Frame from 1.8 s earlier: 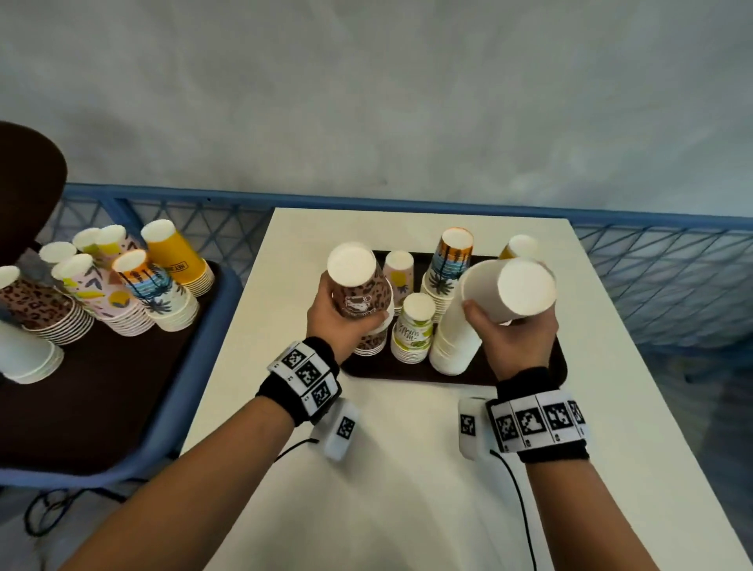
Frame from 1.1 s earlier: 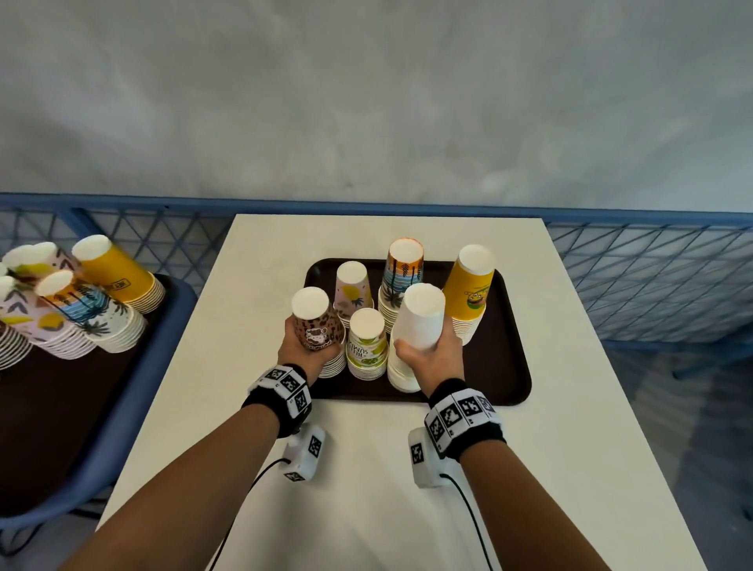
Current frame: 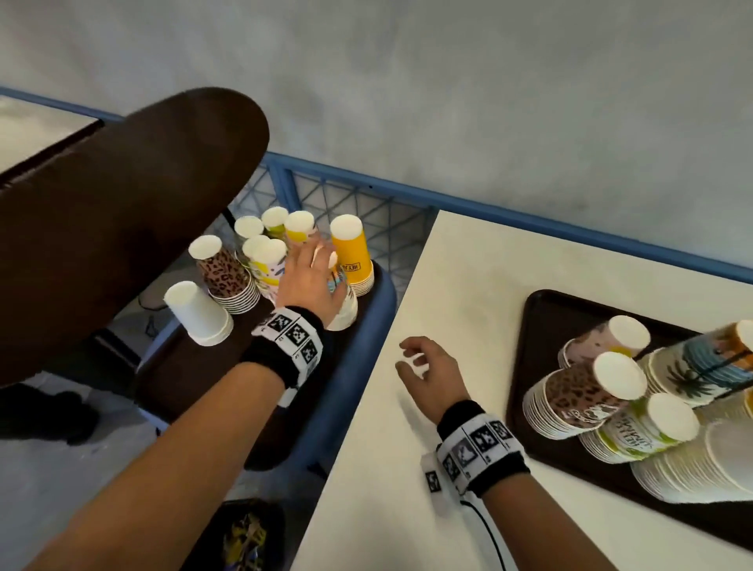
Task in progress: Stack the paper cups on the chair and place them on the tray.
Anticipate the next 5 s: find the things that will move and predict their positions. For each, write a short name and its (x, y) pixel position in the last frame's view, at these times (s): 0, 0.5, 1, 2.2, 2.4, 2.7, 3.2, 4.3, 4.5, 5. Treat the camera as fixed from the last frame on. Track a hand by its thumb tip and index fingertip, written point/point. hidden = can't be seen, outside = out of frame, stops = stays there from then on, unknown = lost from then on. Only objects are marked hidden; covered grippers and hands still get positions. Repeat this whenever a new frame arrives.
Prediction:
palm sunset cup stack: (339, 294) (314, 319) (304, 330) (551, 431) (730, 493) outside outside outside (752, 349) (749, 345)
pink fruit-pattern cup stack: (271, 266) (271, 266) (271, 266) (422, 336) (533, 370) (608, 325) (619, 253) (643, 293) (625, 328) (611, 331)
left hand: (343, 282)/(330, 247) (326, 319)/(322, 273) (257, 268)/(242, 252) (475, 401)/(451, 339) (606, 456)/(563, 373) (673, 406)/(630, 329) (641, 298)/(628, 246) (659, 342)/(632, 298) (617, 368)/(618, 329) (593, 364)/(587, 326)
right hand: (397, 363)/(396, 345) (325, 350)/(346, 310) (281, 364)/(303, 312) (508, 469)/(557, 403) (681, 544)/(703, 453) outside outside (731, 380)/outside (711, 388)/(731, 339) (705, 385)/(727, 338)

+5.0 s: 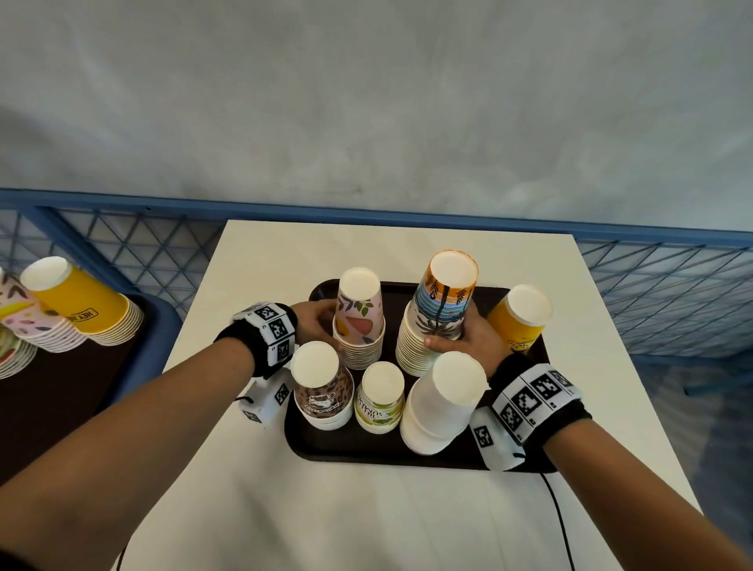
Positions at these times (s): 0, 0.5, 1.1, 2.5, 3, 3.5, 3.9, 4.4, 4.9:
pink and yellow patterned cup stack: (33, 318) (33, 318) (33, 318) (17, 339) (23, 394) outside (68, 424) (249, 330) (342, 215)
yellow cup stack: (81, 301) (81, 301) (81, 301) (88, 300) (70, 347) (38, 370) (145, 401) (535, 322) (585, 246)
left hand: (345, 349)/(349, 310) (293, 342)/(296, 324) (215, 493)/(221, 469) outside outside/(9, 382) outside (28, 520)/(81, 400) (285, 419)/(259, 312) (369, 270)/(338, 203)
right hand: (423, 342)/(443, 293) (460, 355)/(456, 326) (365, 495)/(356, 491) (43, 326)/(104, 256) (33, 394)/(64, 327) outside/(27, 349) (61, 497)/(103, 386) (478, 413)/(578, 324) (540, 284)/(622, 238)

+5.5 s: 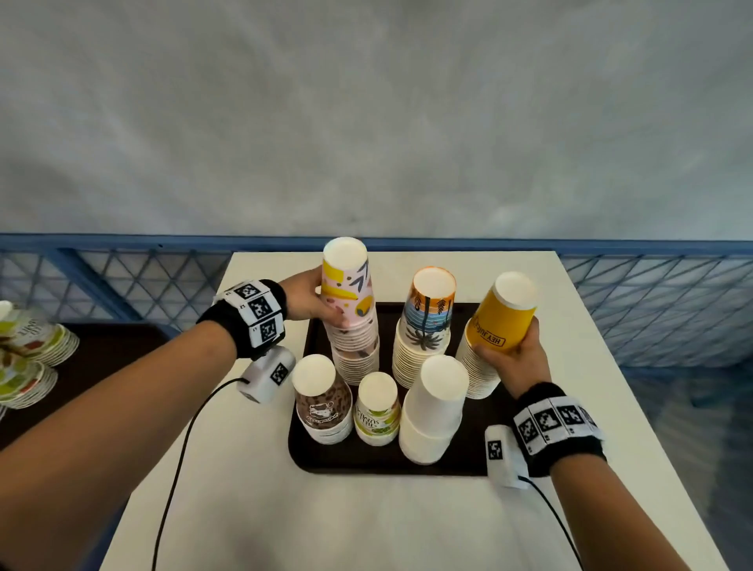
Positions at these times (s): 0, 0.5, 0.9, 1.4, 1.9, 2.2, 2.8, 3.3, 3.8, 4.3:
pink and yellow patterned cup stack: (348, 286) (353, 312) stops
plain white cup stack: outside outside outside outside outside outside (42, 461) (76, 456) (185, 486) (486, 385)
leopard-print cup stack: outside outside outside outside outside outside outside (29, 441) (87, 423) (270, 346)
left hand: (353, 327)/(354, 292) (325, 333)/(320, 304) (266, 432)/(263, 406) (116, 542)/(121, 505) outside outside outside (21, 469)/outside (84, 472)/(66, 425) (298, 406)/(255, 332)
right hand: (474, 348)/(513, 314) (471, 351)/(515, 323) (481, 442)/(484, 429) (238, 510)/(233, 500) outside outside outside/(32, 442) (32, 515)/(83, 442) (149, 548)/(205, 454) (418, 405)/(504, 355)

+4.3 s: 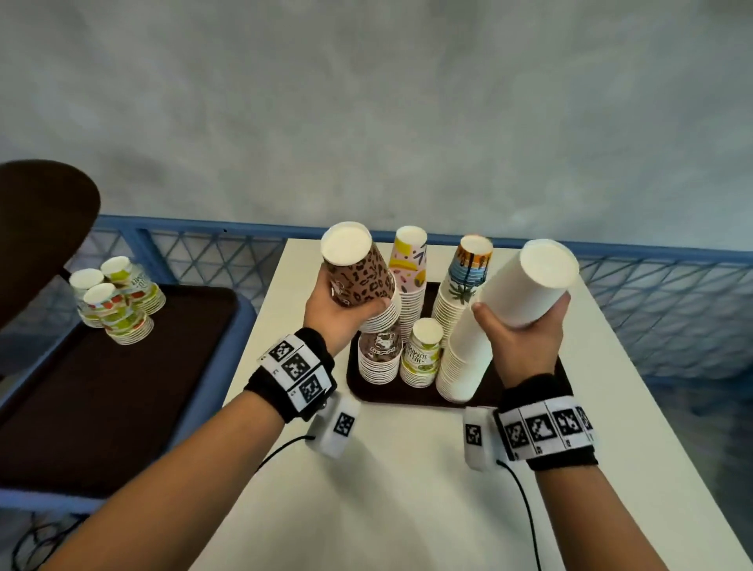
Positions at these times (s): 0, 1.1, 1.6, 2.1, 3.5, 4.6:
plain white cup stack: (525, 285) (481, 322) (487, 312) stops
leopard-print cup stack: (360, 276) (379, 314) stops
small green fruit-print cup stack: (118, 313) (118, 313) (118, 313) (120, 313) (200, 334) (501, 358)
small green fruit-print cup stack: (87, 292) (87, 292) (87, 292) (87, 292) (131, 336) (401, 331)
left hand: (392, 304)/(353, 263) (399, 342)/(363, 315) (259, 365)/(249, 347) (116, 296)/(91, 278) (149, 340)/(137, 328) (438, 362)/(406, 314)
right hand: (475, 306)/(534, 276) (450, 374)/(480, 356) (309, 399)/(308, 389) (189, 336)/(190, 326) (165, 354)/(185, 316) (460, 379)/(494, 343)

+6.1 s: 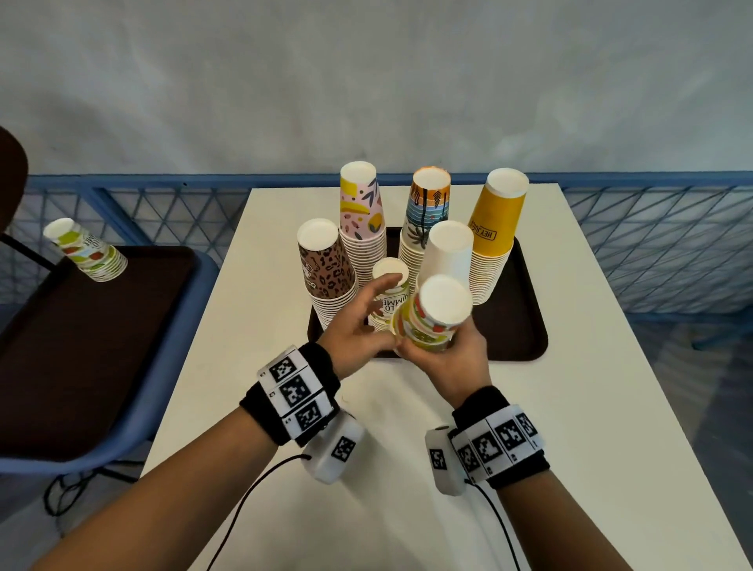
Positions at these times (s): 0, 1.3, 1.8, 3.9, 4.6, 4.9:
plain white cup stack: (446, 250) (509, 269) stops
small green fruit-print cup stack: (432, 313) (425, 282) (429, 285) (429, 285) hidden hidden
left hand: (400, 338)/(398, 279) (446, 311)/(414, 281) unknown
right hand: (394, 345)/(428, 301) (476, 314)/(515, 295) unknown

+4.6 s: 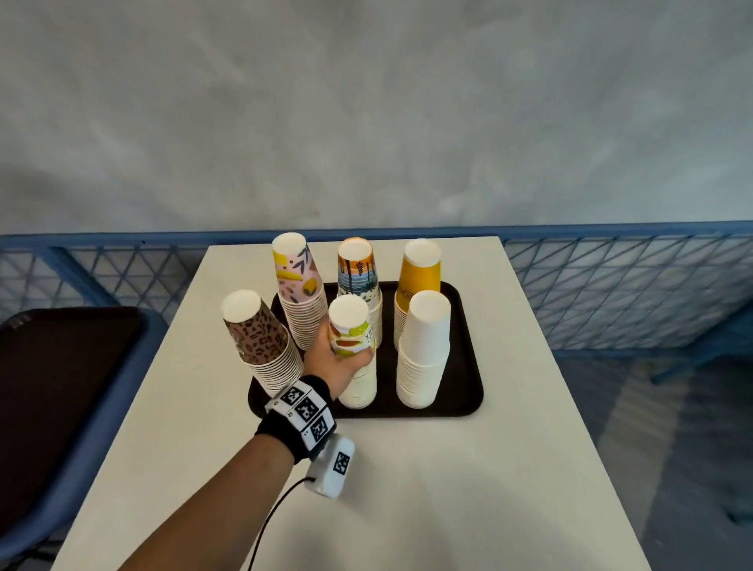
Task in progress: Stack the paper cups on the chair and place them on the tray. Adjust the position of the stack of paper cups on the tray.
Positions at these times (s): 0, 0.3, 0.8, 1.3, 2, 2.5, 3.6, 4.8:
palm sunset cup stack: (358, 271) (358, 271) (358, 271) (358, 271) (352, 262) (347, 252) stops
yellow cup stack: (419, 272) (419, 272) (419, 272) (419, 272) (419, 272) (419, 272) (416, 273) (379, 288)
plain white cup stack: (425, 330) (425, 330) (426, 327) (466, 322) (466, 323) (465, 317) (467, 316) (448, 238)
small green fruit-print cup stack: hidden hidden (333, 318) (411, 334) (410, 326) stops

